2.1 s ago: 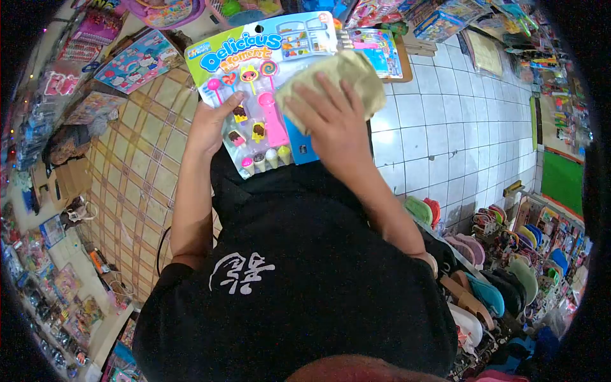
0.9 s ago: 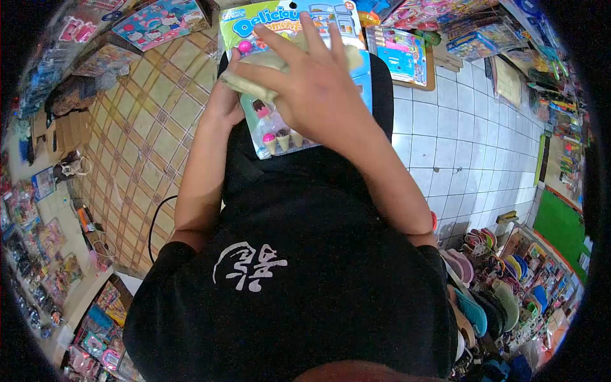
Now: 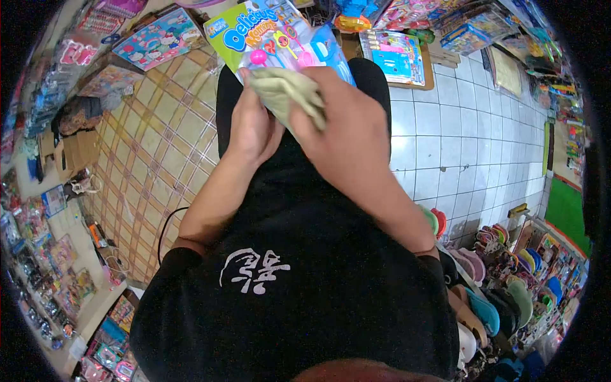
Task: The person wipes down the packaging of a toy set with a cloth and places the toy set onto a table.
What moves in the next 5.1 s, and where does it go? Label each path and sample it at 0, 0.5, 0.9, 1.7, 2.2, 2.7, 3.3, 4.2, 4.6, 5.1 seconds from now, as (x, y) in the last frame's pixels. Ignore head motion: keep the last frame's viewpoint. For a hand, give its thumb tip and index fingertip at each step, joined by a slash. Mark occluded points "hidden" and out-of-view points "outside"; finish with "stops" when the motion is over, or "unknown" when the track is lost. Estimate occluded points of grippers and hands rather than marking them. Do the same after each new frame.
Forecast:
Delicious Moment toy fridge set in blister pack: (286, 57) (293, 61) (278, 66) (293, 71) (315, 75) (314, 70) (313, 71) (303, 72) (311, 63) (310, 80)
pale yellow cloth: (288, 94) (295, 111) (326, 151) (387, 103) (328, 101) (326, 87) (308, 100) (317, 118) (342, 80) (375, 81)
left hand: (239, 72)/(281, 67) (247, 77)/(283, 61) (211, 74)/(241, 56) (225, 73)/(258, 60) (256, 76)/(287, 62) (255, 77)/(287, 64) (252, 79)/(292, 71) (237, 77)/(275, 67) (245, 50)/(280, 47) (234, 55)/(269, 52)
right hand: (292, 107)/(304, 82) (306, 128)/(318, 111) (337, 152)/(343, 140) (380, 117)/(368, 85) (336, 124)/(332, 85) (326, 110)/(322, 71) (305, 118)/(306, 87) (327, 135)/(313, 105) (326, 120)/(292, 98) (364, 124)/(335, 86)

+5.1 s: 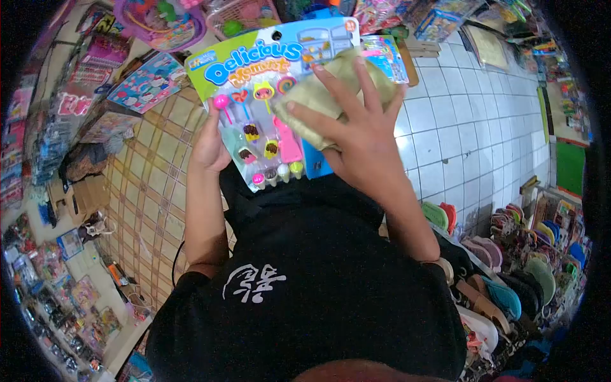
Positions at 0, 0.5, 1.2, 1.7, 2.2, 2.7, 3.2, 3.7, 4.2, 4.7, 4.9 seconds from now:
Delicious Moment toy fridge set in blister pack: (284, 105) (266, 131) (274, 143) (269, 137) (269, 138) (268, 137) (266, 135) (266, 133) (269, 135) (271, 138) (272, 139)
pale yellow cloth: (334, 95) (301, 150) (322, 156) (307, 137) (283, 117) (289, 117) (256, 89) (242, 87) (336, 111) (363, 149) (304, 110)
left hand: (211, 97)/(243, 86) (201, 117)/(224, 108) (238, 133)/(207, 118) (282, 174)/(264, 125) (295, 184)/(264, 122) (294, 181)/(262, 123) (292, 181)/(258, 121) (292, 178)/(258, 121) (292, 179)/(259, 120) (291, 177)/(258, 117) (280, 165)/(258, 119)
right hand: (334, 138)/(296, 110) (302, 190)/(279, 162) (332, 193)/(312, 167) (326, 172)/(289, 153) (295, 155)/(269, 134) (319, 139)/(282, 118) (268, 90)/(252, 86) (256, 88)/(240, 80) (332, 103)/(339, 95) (366, 154)/(363, 138) (315, 131)/(306, 105)

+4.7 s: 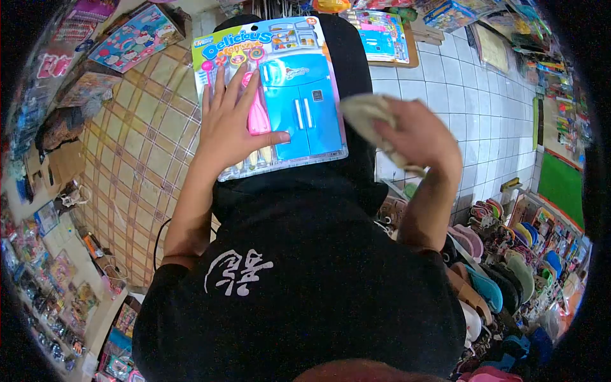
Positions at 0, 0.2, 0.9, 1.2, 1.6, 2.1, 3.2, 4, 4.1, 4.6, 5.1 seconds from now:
pale yellow cloth: (372, 119) (316, 67) (335, 85) (315, 105) (333, 99) (327, 127) (318, 66) (321, 76) (321, 69) (307, 90) (315, 127)
left hand: (285, 141)/(255, 72) (275, 127)/(255, 74) (253, 110)/(256, 73) stops
right hand: (376, 125)/(372, 108) (325, 92)/(319, 61) (332, 115)/(310, 89) (326, 133)/(296, 113) (350, 133)/(314, 109) (349, 153)/(314, 137) (309, 94)/(299, 95) (329, 86)/(309, 78) (334, 80)/(313, 71) (321, 121)/(287, 114) (336, 163)/(304, 164)

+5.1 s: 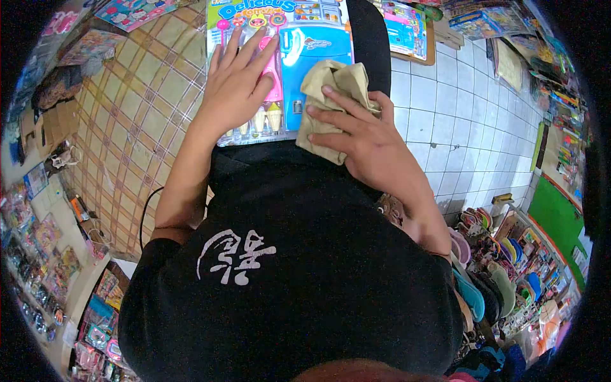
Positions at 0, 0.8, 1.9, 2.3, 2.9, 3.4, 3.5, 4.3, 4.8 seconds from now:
Delicious Moment toy fridge set in blister pack: (281, 65) (280, 65) (284, 43) (284, 64) (280, 65) (279, 64) (279, 64) (283, 65) (279, 61)
pale yellow cloth: (334, 105) (342, 63) (294, 98) (250, 66) (241, 37) (262, 101) (272, 107) (384, 38) (346, 111)
right hand: (350, 146)/(316, 141) (346, 97)/(316, 72) (326, 71)/(325, 45) (304, 77)/(306, 52) (305, 78)/(305, 52) (303, 79)/(304, 53) (306, 80)/(305, 53) (383, 65)/(396, 21) (346, 141)/(338, 100)

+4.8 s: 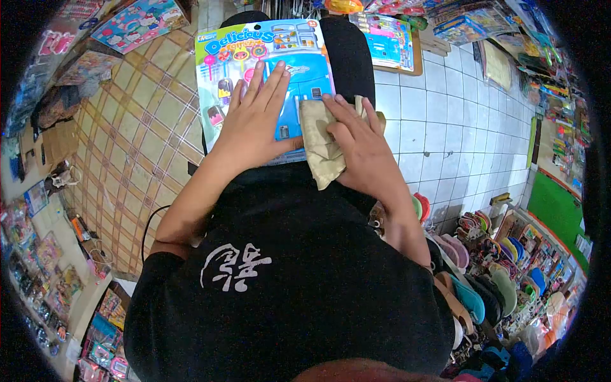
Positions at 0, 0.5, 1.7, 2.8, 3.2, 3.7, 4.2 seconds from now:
Delicious Moment toy fridge set in blister pack: (267, 92) hidden (268, 92) (275, 74) (289, 50) stops
pale yellow cloth: (332, 136) (333, 94) (340, 115) (369, 121) (357, 113) (349, 109) (359, 109)
right hand: (334, 164)/(324, 126) (336, 106)/(313, 76) (352, 131)/(325, 97) (366, 136)/(367, 96) (348, 122)/(336, 93) (346, 115)/(331, 94) (353, 113)/(344, 94)

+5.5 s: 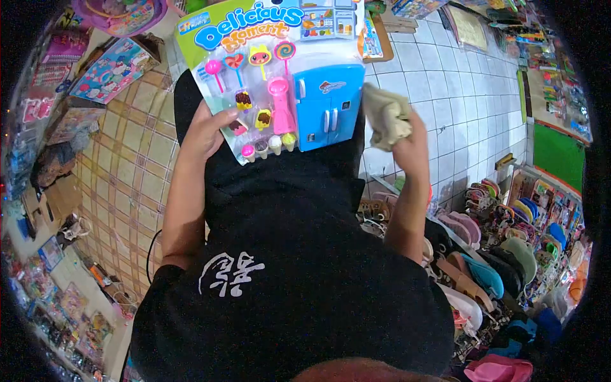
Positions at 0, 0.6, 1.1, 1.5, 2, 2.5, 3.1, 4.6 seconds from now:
Delicious Moment toy fridge set in blister pack: (283, 81) (292, 98) (284, 88) (291, 81) (293, 85) (307, 94) (303, 99) (281, 92)
pale yellow cloth: (387, 115) (380, 110) (375, 109) (398, 83) (352, 65) (364, 87) (370, 85) (370, 105)
left hand: (232, 111)/(237, 84) (272, 137)/(260, 98) (178, 96)/(201, 70) (157, 49)/(220, 27) (158, 51)/(222, 30) (162, 94)/(226, 54) (171, 126)/(244, 69) (149, 72)/(212, 45)
right hand: (387, 124)/(383, 101) (383, 118)/(365, 85) (379, 125)/(361, 86) (377, 94)/(388, 50) (341, 77)/(335, 37) (367, 81)/(357, 39) (345, 87)/(352, 47) (360, 108)/(354, 81)

